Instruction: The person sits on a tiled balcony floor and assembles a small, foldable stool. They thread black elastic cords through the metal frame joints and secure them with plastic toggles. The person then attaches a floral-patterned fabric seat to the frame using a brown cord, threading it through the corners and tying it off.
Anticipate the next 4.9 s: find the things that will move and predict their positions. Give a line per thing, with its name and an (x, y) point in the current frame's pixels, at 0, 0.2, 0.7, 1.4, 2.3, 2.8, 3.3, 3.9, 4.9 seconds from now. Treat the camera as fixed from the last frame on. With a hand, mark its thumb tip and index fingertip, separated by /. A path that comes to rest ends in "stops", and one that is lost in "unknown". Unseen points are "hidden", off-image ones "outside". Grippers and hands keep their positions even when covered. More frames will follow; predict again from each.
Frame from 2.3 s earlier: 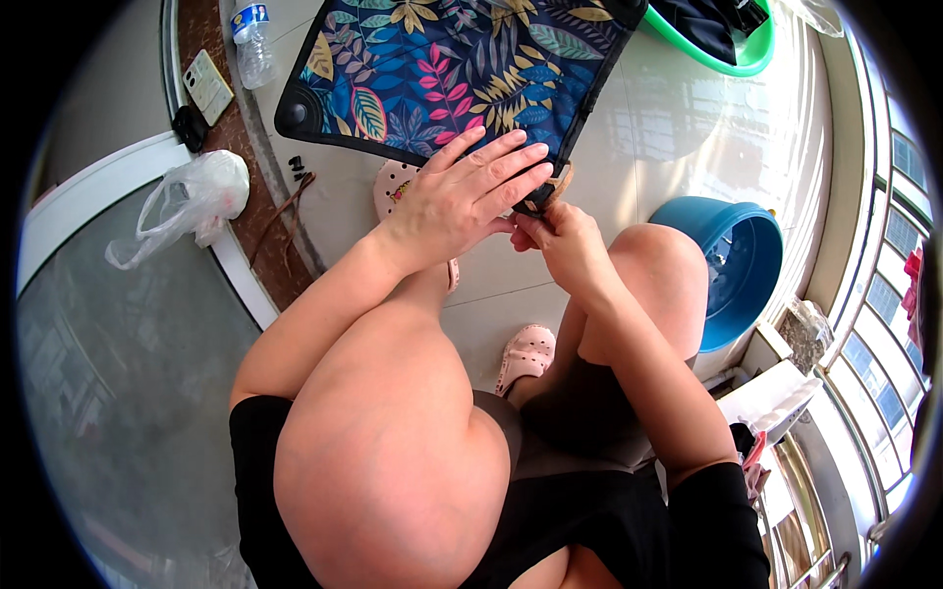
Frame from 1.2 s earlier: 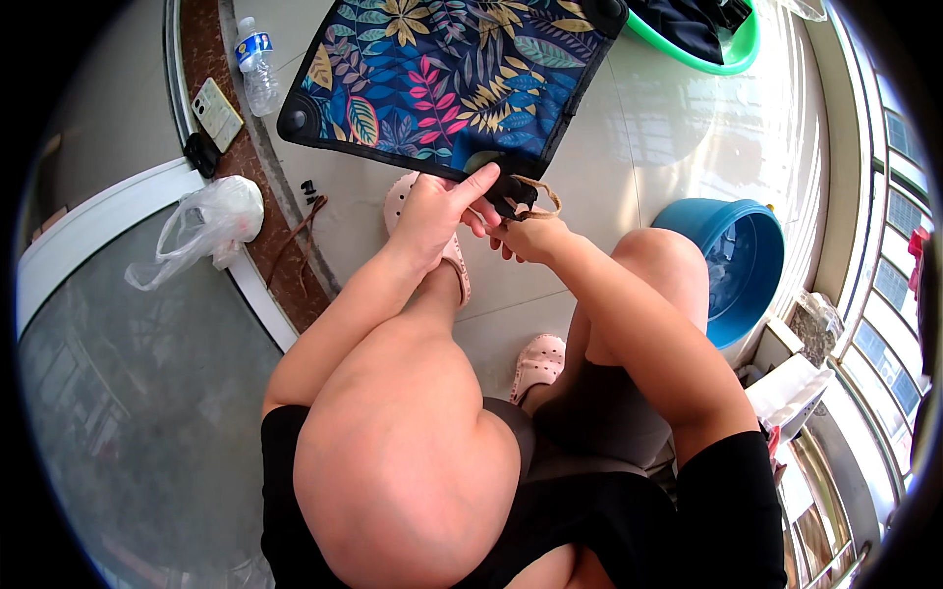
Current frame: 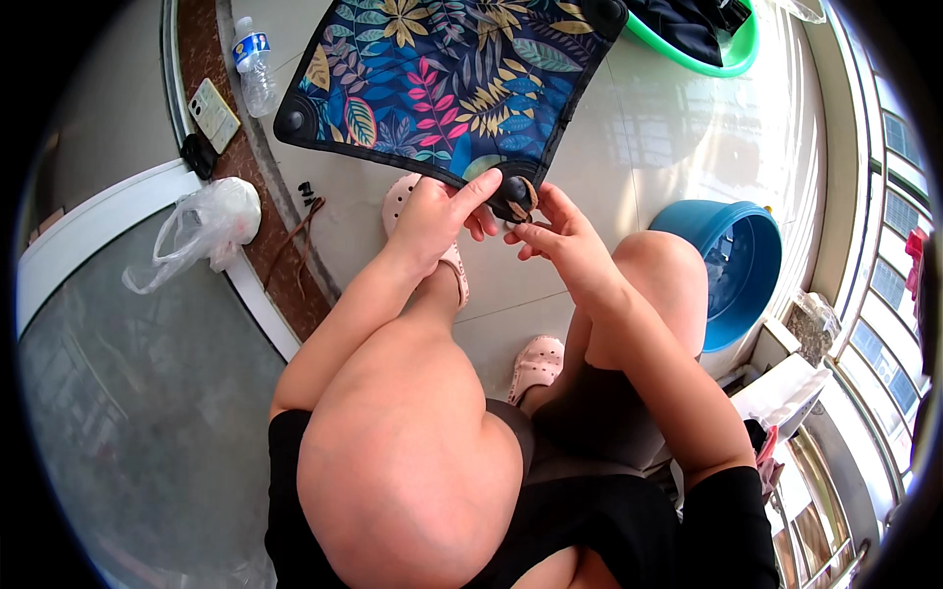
folding stool with floral seat: (445, 82) (447, 83) (442, 93) (451, 100) (440, 98) (434, 95) (444, 81) (494, 71) (450, 139)
brown cord: (523, 203) (523, 204) (507, 219) (522, 231) (515, 223) (513, 217) (511, 212) outside (432, 57)
left hand: (493, 174)/(496, 186) (491, 175)/(493, 192) (486, 200)/(483, 210) (503, 213)/(487, 233) (491, 213)/(479, 197) (467, 257)/(477, 218) (498, 213)/(525, 202) outside (414, 34)/(417, 11)
right hand: (519, 224)/(520, 187) (519, 222)/(504, 207) (518, 230)/(512, 226) (516, 232)/(489, 222) (533, 240)/(524, 241) (523, 228)/(521, 225) (516, 227)/(521, 229) (471, 8)/(488, 27) (440, 102)/(447, 105)

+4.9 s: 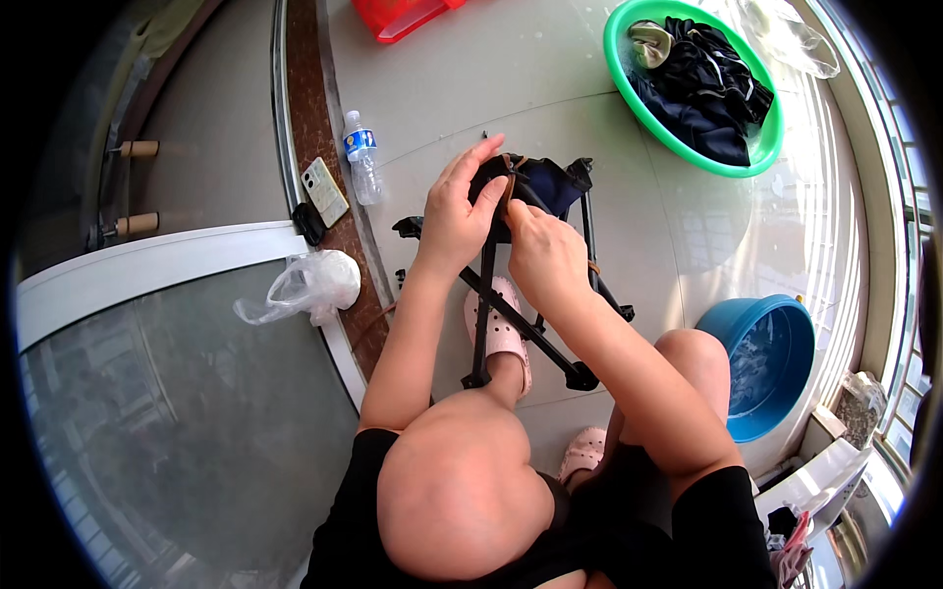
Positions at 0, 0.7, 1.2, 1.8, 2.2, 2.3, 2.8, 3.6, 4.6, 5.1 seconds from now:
brown cord: (511, 188) (514, 196) (514, 261) (532, 285) (512, 270) (516, 271) (522, 259) (527, 259) (514, 268) (524, 270)
left hand: (497, 173)/(500, 151) (498, 219)/(509, 214) (494, 218)/(503, 215) (495, 217)/(501, 215) (499, 221)/(505, 219) (500, 220)/(506, 217) (516, 221)/(515, 218) (502, 215)/(502, 208) (479, 178)/(467, 186) (468, 191)/(468, 206)
right hand: (517, 226)/(522, 229) (506, 249)/(505, 259) (549, 335)/(531, 283) (563, 385)/(585, 374) (544, 288)/(538, 278) (562, 223)/(555, 215) (550, 211)/(536, 221) (546, 197)/(532, 213) (523, 168)/(534, 182) (513, 176)/(548, 187)

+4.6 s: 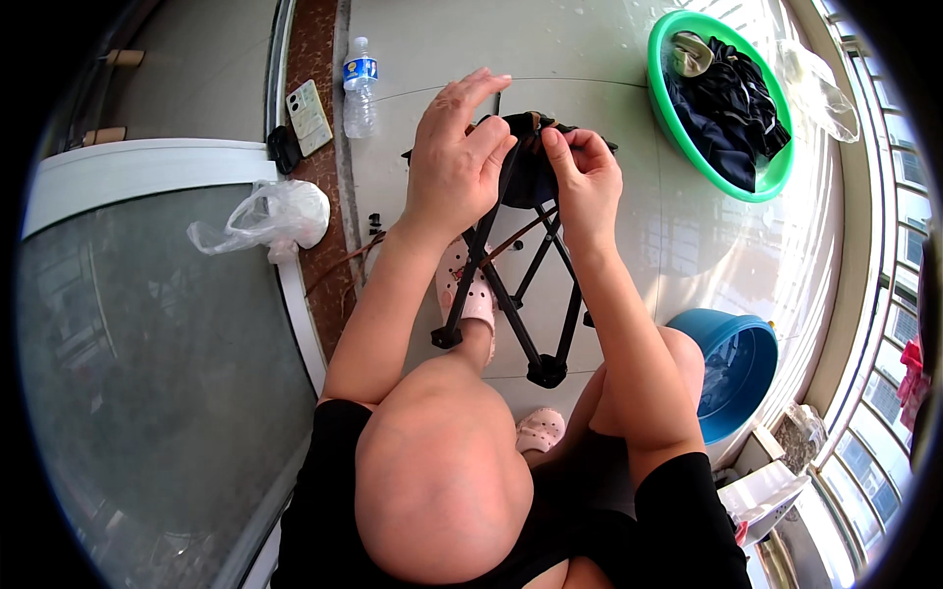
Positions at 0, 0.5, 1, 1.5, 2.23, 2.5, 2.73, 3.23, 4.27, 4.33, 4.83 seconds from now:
folding stool with floral seat: (523, 239) (534, 235) (534, 236) (521, 222) (515, 223) (514, 226) (520, 228) (516, 225) (504, 234) (503, 235) (522, 241)
brown cord: (519, 233) (531, 237) (532, 226) (548, 136) (528, 202) (514, 207) (516, 205) (524, 201) (500, 215) (499, 216) (515, 234)
left hand: (506, 128)/(492, 133) (495, 138)/(488, 154) (516, 162)/(489, 163) (530, 157)/(526, 136) (526, 137)/(520, 120) (528, 143)/(526, 134) (528, 158)/(527, 150) (511, 129)/(504, 134) (484, 156)/(478, 160) (482, 157)/(481, 163) (502, 161)/(498, 172)
right hand: (550, 131)/(554, 148) (541, 135)/(567, 157) (526, 137)/(579, 161) (565, 159)/(574, 159) (546, 132)/(547, 128) (547, 155)/(559, 147) (554, 147)/(553, 139) (529, 138)/(516, 125) (510, 142)/(518, 127) (500, 142)/(508, 129) (490, 138)/(504, 135)

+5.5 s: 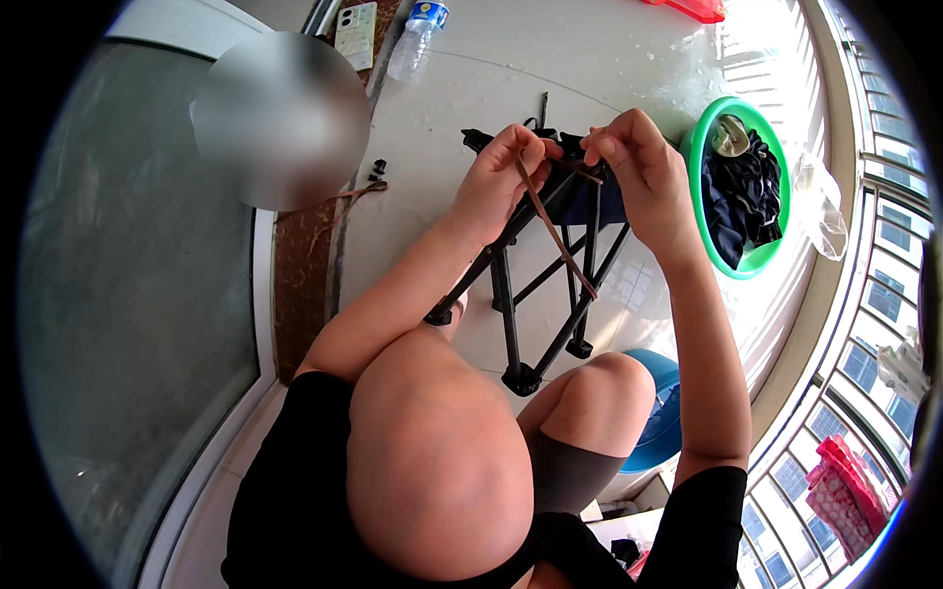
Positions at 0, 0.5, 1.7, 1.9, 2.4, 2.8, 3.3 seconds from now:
brown cord: (547, 218) (559, 209) (577, 156) (561, 146) (559, 143) (570, 152) (588, 146)
left hand: (541, 141)/(541, 154) (566, 150)/(567, 144) (559, 161)/(557, 146) (552, 148)/(552, 140) (545, 127)/(541, 121) (561, 140)/(553, 138) (564, 141)/(555, 144)
right hand: (601, 137)/(607, 144) (559, 145)/(579, 141) (587, 146)/(576, 133) (581, 136)/(565, 122) (579, 130)/(571, 123) (573, 143)/(594, 139) (588, 115)/(600, 108)

